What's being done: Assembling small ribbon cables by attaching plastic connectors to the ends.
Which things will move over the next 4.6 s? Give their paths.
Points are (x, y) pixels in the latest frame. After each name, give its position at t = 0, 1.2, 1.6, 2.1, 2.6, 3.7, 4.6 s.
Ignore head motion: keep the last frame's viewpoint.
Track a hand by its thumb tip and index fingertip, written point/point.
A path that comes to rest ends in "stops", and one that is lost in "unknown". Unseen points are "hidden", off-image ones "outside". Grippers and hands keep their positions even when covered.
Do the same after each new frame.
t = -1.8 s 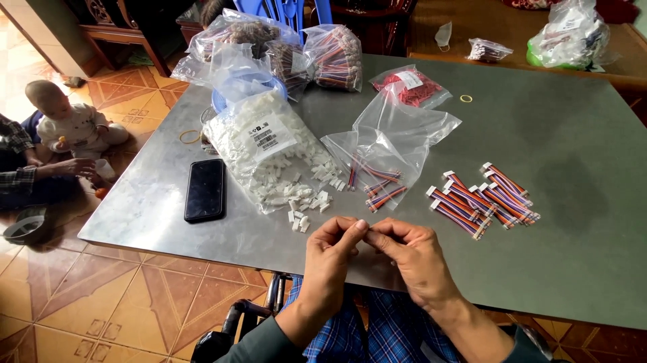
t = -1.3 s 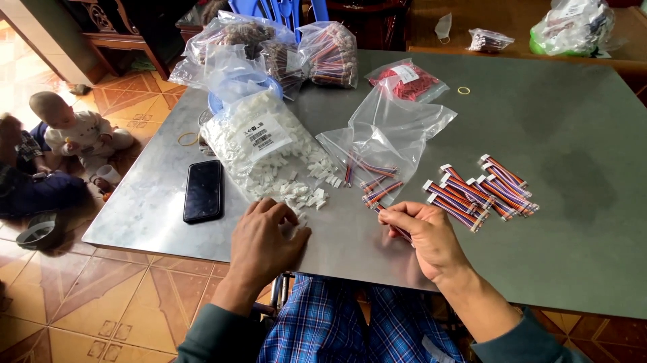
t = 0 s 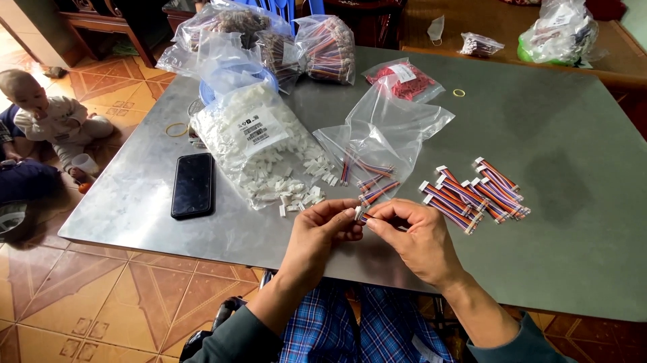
multicolored ribbon cable: (370, 219) (374, 226) (376, 225) (367, 218) (363, 217) (361, 219) (357, 220)
small white plastic connector: (359, 212) (366, 221) (366, 224) (359, 216) (357, 215) stops
left hand: (354, 211)/(358, 203) (362, 221)/(364, 210) (359, 228)/(364, 215) (354, 220)/(358, 207) (354, 219)/(357, 205) (351, 218)/(356, 205) (352, 209)/(355, 218)
right hand: (368, 222)/(371, 230) (376, 228)/(378, 236) (374, 232)/(380, 236) (370, 222)/(368, 226) (367, 216)/(367, 220) (362, 217)/(363, 222) (359, 215)/(354, 224)

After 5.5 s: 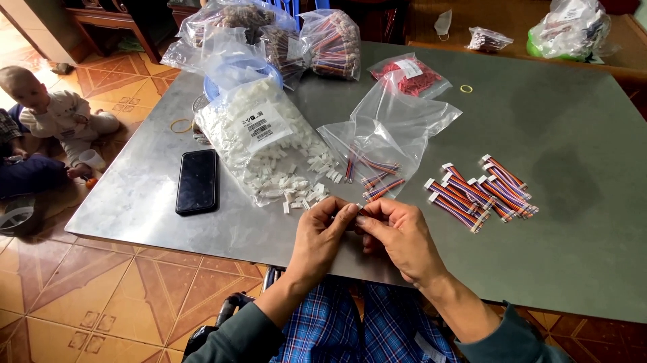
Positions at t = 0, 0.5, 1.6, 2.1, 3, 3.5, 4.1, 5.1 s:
multicolored ribbon cable: (366, 212) (424, 202) hidden (441, 196) stops
small white plastic connector: (359, 207) (411, 196) hidden (428, 175) stops
multicolored ribbon cable: (385, 190) (385, 190) (357, 202) (367, 202) (370, 246) (358, 215) (382, 206) (360, 208)
small white plastic connector: hidden hidden hidden hidden hidden hidden (287, 204) (348, 202)
left hand: (356, 203)/(361, 216) (369, 217)/(361, 204) (356, 222)/(339, 209) (366, 227)/(348, 203) (371, 222)/(365, 221) (352, 210)/(349, 219) (296, 212)/(281, 206) (344, 203)/(350, 193)
right hand: (356, 218)/(354, 220) (414, 206)/(414, 210) (405, 189)/(409, 180) (353, 215)/(353, 211) (348, 238)/(358, 244) (353, 221)/(350, 221) (376, 203)/(378, 210) (364, 213)/(366, 221)

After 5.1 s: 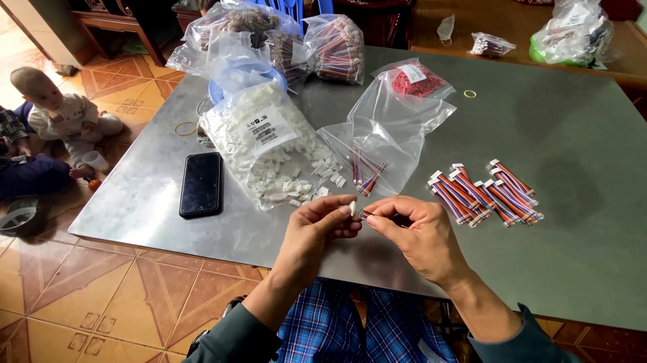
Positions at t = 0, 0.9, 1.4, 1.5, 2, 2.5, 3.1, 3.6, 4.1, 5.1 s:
small white plastic connector: (353, 208) (358, 214) (364, 220) (365, 222) (363, 224) (361, 223) (359, 223) (358, 221) (356, 217) (357, 214)
left hand: (349, 209)/(354, 199) (354, 213)/(360, 203) (360, 222)/(364, 207) (360, 225)/(364, 208) (356, 226)/(362, 212) (355, 226)/(361, 213) (353, 226)/(361, 212) (352, 225)/(359, 212) (354, 211)/(359, 218) (352, 208)/(354, 225)
right hand: (369, 220)/(371, 227) (371, 222)/(370, 228) (372, 226)/(376, 233) (372, 227)/(378, 235) (372, 228)/(376, 237) (368, 226)/(369, 231) (368, 224)/(368, 231) (359, 235)/(365, 238) (356, 233)/(358, 228) (355, 227)/(355, 231)

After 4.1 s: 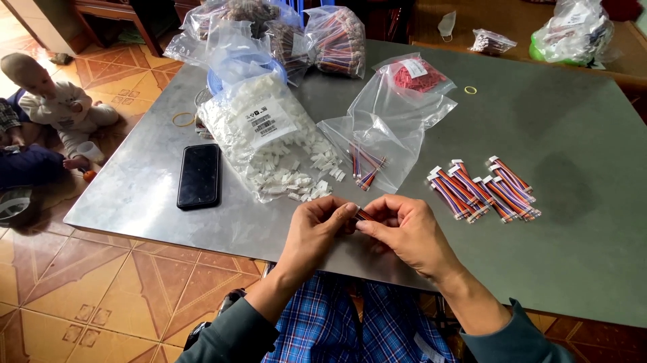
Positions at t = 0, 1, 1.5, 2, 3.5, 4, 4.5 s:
multicolored ribbon cable: (366, 216) (365, 214) (395, 216) (446, 196) stops
small white plastic connector: (357, 210) (358, 207) (378, 208) (428, 180) stops
multicolored ribbon cable: hidden hidden hidden hidden (368, 215) (362, 200) (360, 201)
left hand: (355, 205)/(359, 212) (352, 202)/(354, 219) (367, 207)/(363, 213) (361, 188)/(359, 181) (339, 233)/(340, 234) (359, 224)/(360, 217) (349, 227)/(353, 220)
right hand: (356, 226)/(358, 221) (355, 220)/(355, 224) (374, 220)/(370, 220) (415, 209)/(420, 197) (377, 193)/(387, 216) (360, 203)/(363, 199) (418, 169)/(391, 182)

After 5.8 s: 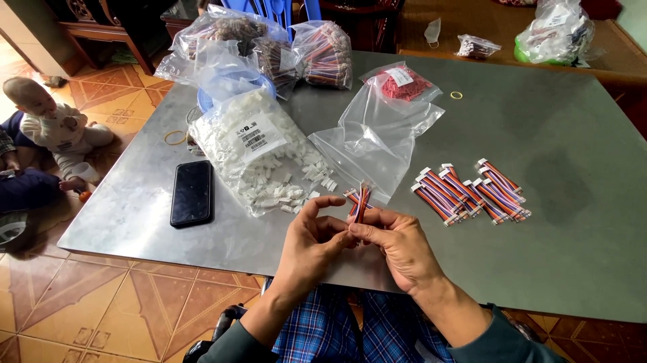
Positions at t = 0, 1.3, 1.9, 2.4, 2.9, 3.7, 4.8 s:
multicolored ribbon cable: (361, 207) (361, 259) (360, 252) (352, 232) (349, 231) (385, 230) (355, 217)
small white plastic connector: hidden hidden hidden hidden hidden (296, 218) (346, 213)
left hand: (359, 234)/(346, 199) (362, 233)/(356, 230) (351, 222)/(347, 226) (354, 222)/(350, 225) (347, 224)/(342, 236) (313, 222)/(301, 211) (341, 212)/(349, 200)
right hand: (341, 227)/(344, 224) (342, 245)/(355, 251) (339, 240)/(345, 245) (351, 242)/(356, 246) (346, 234)/(345, 244) (366, 215)/(366, 221) (357, 221)/(360, 230)

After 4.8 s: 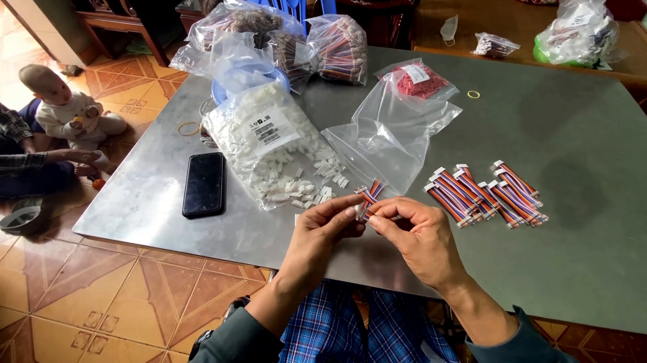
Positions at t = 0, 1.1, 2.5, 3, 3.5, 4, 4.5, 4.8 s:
multicolored ribbon cable: (368, 215) (370, 220) (372, 225) (379, 224) (374, 225) (371, 226) (376, 224) (371, 222)
small white plastic connector: (358, 211) (363, 217) (365, 224) (366, 222) (366, 222) (365, 224) (364, 222) (362, 218)
left hand: (353, 209)/(361, 198) (359, 212)/(365, 205) (360, 227)/(366, 215) (361, 224)/(366, 212) (362, 225)/(366, 212) (359, 226)/(365, 214) (358, 224)/(364, 212) (358, 213)/(364, 219)
right hand: (370, 219)/(373, 228) (373, 221)/(373, 233) (376, 226)/(374, 237) (372, 233)/(377, 238) (375, 223)/(376, 226) (371, 226)/(370, 229) (366, 230)/(369, 232) (363, 231)/(365, 233)

